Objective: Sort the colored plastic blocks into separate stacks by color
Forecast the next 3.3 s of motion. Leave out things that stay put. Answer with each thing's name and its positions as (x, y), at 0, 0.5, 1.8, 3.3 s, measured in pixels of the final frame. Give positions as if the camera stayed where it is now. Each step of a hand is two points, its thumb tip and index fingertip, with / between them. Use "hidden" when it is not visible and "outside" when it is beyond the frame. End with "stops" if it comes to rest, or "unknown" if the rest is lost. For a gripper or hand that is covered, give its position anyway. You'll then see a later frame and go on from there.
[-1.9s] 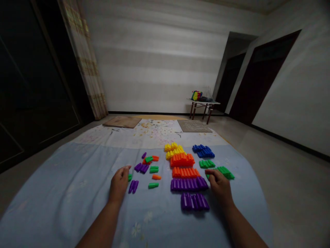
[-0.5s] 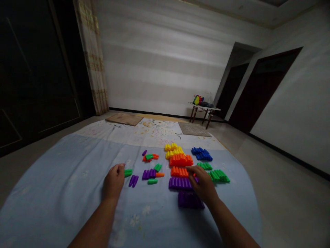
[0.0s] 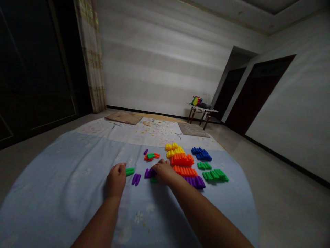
purple block pair: (153, 172) (157, 173) (159, 209) (187, 186)
right hand: (157, 175)/(152, 172) (159, 173)/(154, 169) (157, 218)/(151, 196) (179, 183)/(174, 177)

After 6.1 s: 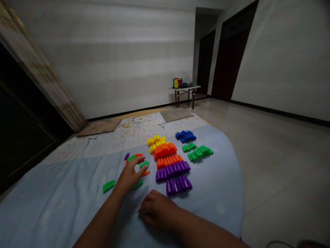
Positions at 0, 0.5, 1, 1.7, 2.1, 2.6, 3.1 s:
purple block pair: (131, 178) (130, 178) (131, 177) (159, 174) hidden hidden hidden
green block pair: (109, 186) (109, 186) (109, 186) (109, 186) (110, 184) (113, 182) (129, 189)
left hand: (148, 166)/(146, 159) (129, 183)/(133, 172) (132, 181)/(133, 172) (163, 179)/(163, 165) (125, 175)/(125, 167) (115, 185)/(114, 175) (117, 181)/(121, 182)

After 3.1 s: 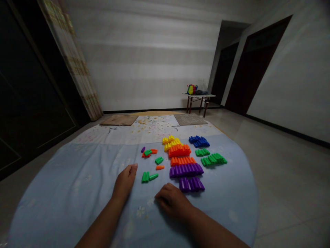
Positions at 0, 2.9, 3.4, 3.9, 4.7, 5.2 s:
green block pair: (145, 177) (214, 155) (212, 155) (209, 156) hidden hidden
green block pair: (159, 161) (159, 161) (159, 161) (159, 161) (174, 153) (185, 148)
right hand: (161, 202)/(155, 200) (215, 163)/(207, 151) (213, 163)/(205, 151) (210, 164)/(203, 150) unknown

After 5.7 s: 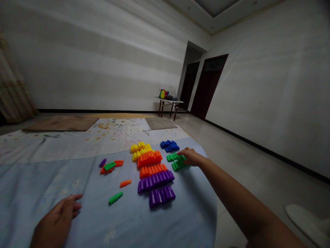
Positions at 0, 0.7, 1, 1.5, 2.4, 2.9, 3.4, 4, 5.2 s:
green block pair: (110, 166) (110, 166) (107, 168) (107, 188) (117, 219) stops
single green block: (115, 198) (115, 198) (115, 198) (114, 199) (112, 201) (111, 203) (124, 185) (174, 160) hidden
right hand: (186, 163)/(176, 156) (130, 170)/(124, 166) (104, 173)/(109, 165) (105, 198)/(101, 184) (114, 212)/(109, 201) (107, 210)/(114, 199) (124, 196)/(118, 181) (179, 165)/(170, 160) (120, 236)/(111, 216)

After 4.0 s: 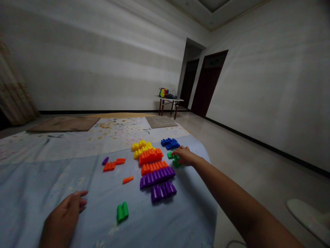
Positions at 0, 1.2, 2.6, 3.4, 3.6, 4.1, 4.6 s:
green block pair: (122, 211) (123, 213) (187, 154) hidden hidden hidden hidden
row of three orange blocks: (109, 167) (109, 167) (109, 167) (109, 167) (109, 167) (110, 168) (109, 179)
left hand: (79, 194)/(85, 195) (79, 195)/(87, 196) (79, 194)/(85, 195) (103, 177)/(100, 176) (113, 165)/(105, 167) (114, 168)/(105, 167) (112, 183)/(110, 175)
right hand: (180, 162)/(171, 157) (125, 228)/(116, 209) (192, 156)/(183, 150) (168, 166)/(163, 164) (169, 167)/(163, 165) (174, 162)/(169, 160) (180, 159)/(175, 157)

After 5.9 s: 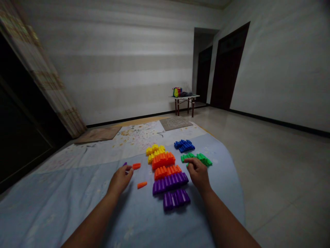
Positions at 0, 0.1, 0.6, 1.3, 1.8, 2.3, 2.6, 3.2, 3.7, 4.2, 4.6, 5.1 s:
orange block pair: (136, 166) (136, 166) (137, 166) (134, 176) (150, 165) (171, 165) (164, 162) hidden hidden hidden hidden hidden
single orange block: (142, 185) (142, 185) (142, 185) (142, 185) (142, 185) (142, 185) (142, 185) (142, 185) (143, 175) (170, 166) (173, 169) hidden
left hand: (134, 169)/(133, 168) (131, 171)/(130, 168) (137, 167)/(137, 163) (134, 182)/(139, 173) (150, 171)/(151, 160) (170, 172)/(174, 162) (164, 165)/(166, 158) (130, 185)/(132, 183) stops
right hand: (190, 164)/(184, 162) (190, 163)/(184, 161) (196, 181)/(190, 179) (193, 172)/(187, 172) (192, 174)/(186, 173) (192, 174)/(187, 174) (192, 175)/(187, 174) (151, 180)/(146, 177) (144, 176)/(138, 172) (171, 169)/(169, 167) (171, 172)/(168, 170) (182, 165)/(181, 163)

